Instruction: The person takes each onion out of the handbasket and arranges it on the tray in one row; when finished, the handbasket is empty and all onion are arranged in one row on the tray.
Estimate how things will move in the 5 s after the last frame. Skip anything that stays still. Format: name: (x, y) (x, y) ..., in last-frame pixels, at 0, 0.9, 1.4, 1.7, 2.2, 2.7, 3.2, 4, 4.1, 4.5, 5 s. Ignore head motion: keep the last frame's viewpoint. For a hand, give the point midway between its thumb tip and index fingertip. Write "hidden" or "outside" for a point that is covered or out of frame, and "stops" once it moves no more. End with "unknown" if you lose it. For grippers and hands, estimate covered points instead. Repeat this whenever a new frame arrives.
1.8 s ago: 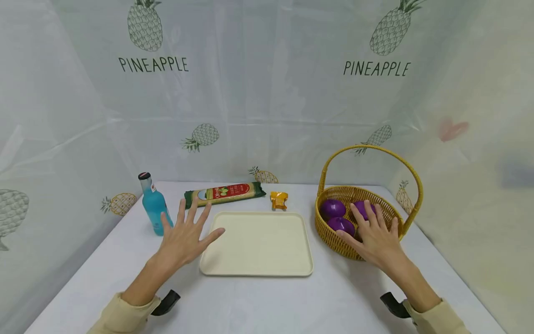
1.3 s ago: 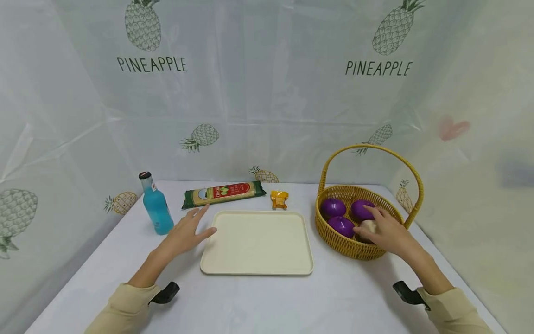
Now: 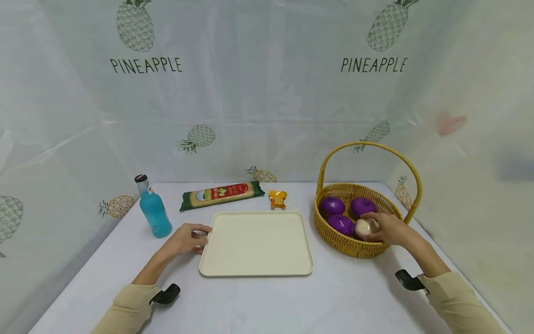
white onion with purple base: (366, 228) (351, 209) (314, 203) (294, 207) (275, 217) (251, 220) (226, 218) stops
right hand: (367, 231) (351, 209) (314, 203) (293, 207) (271, 219) (247, 220) (221, 218) (247, 210) (261, 208) (323, 207) (340, 223)

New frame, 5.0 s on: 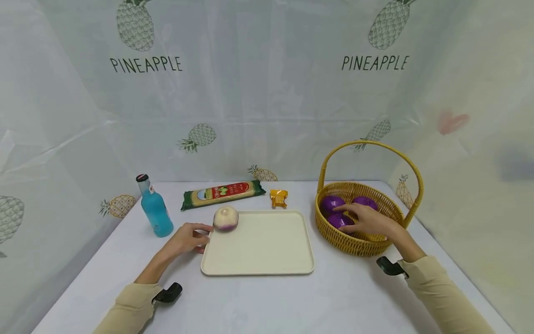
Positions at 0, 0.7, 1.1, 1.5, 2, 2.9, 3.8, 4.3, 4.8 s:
purple onion: (340, 223) (340, 224) (339, 223) (338, 223) (339, 213) (288, 205) (252, 216) stops
right hand: (341, 222) (342, 225) (342, 225) (342, 225) (343, 214) (288, 206) (250, 219) (248, 219) (256, 213)

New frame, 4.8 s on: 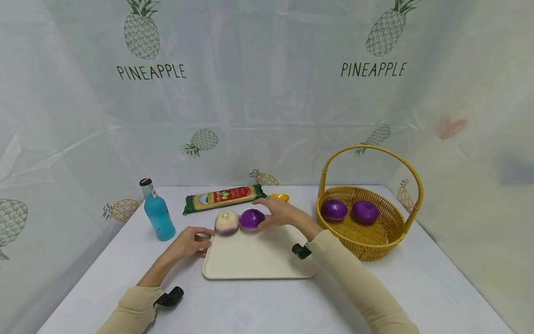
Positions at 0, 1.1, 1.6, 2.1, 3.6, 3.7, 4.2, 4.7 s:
purple onion: (335, 211) (333, 210) (333, 209) (335, 204) (280, 215) (278, 216) (276, 219) (275, 220)
right hand: (257, 216) (335, 204) (334, 209) (337, 202) (279, 217) (278, 218) (274, 220) (273, 219)

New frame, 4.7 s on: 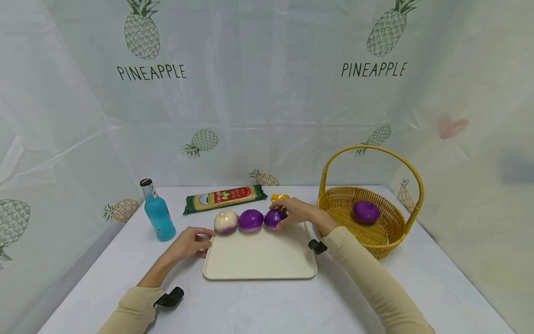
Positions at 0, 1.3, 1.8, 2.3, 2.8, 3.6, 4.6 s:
purple onion: (365, 212) (365, 212) (364, 210) (363, 210) (360, 202) (321, 201) (300, 218)
right hand: (274, 220) (351, 198) (358, 208) (360, 211) (357, 203) (318, 204) (294, 221)

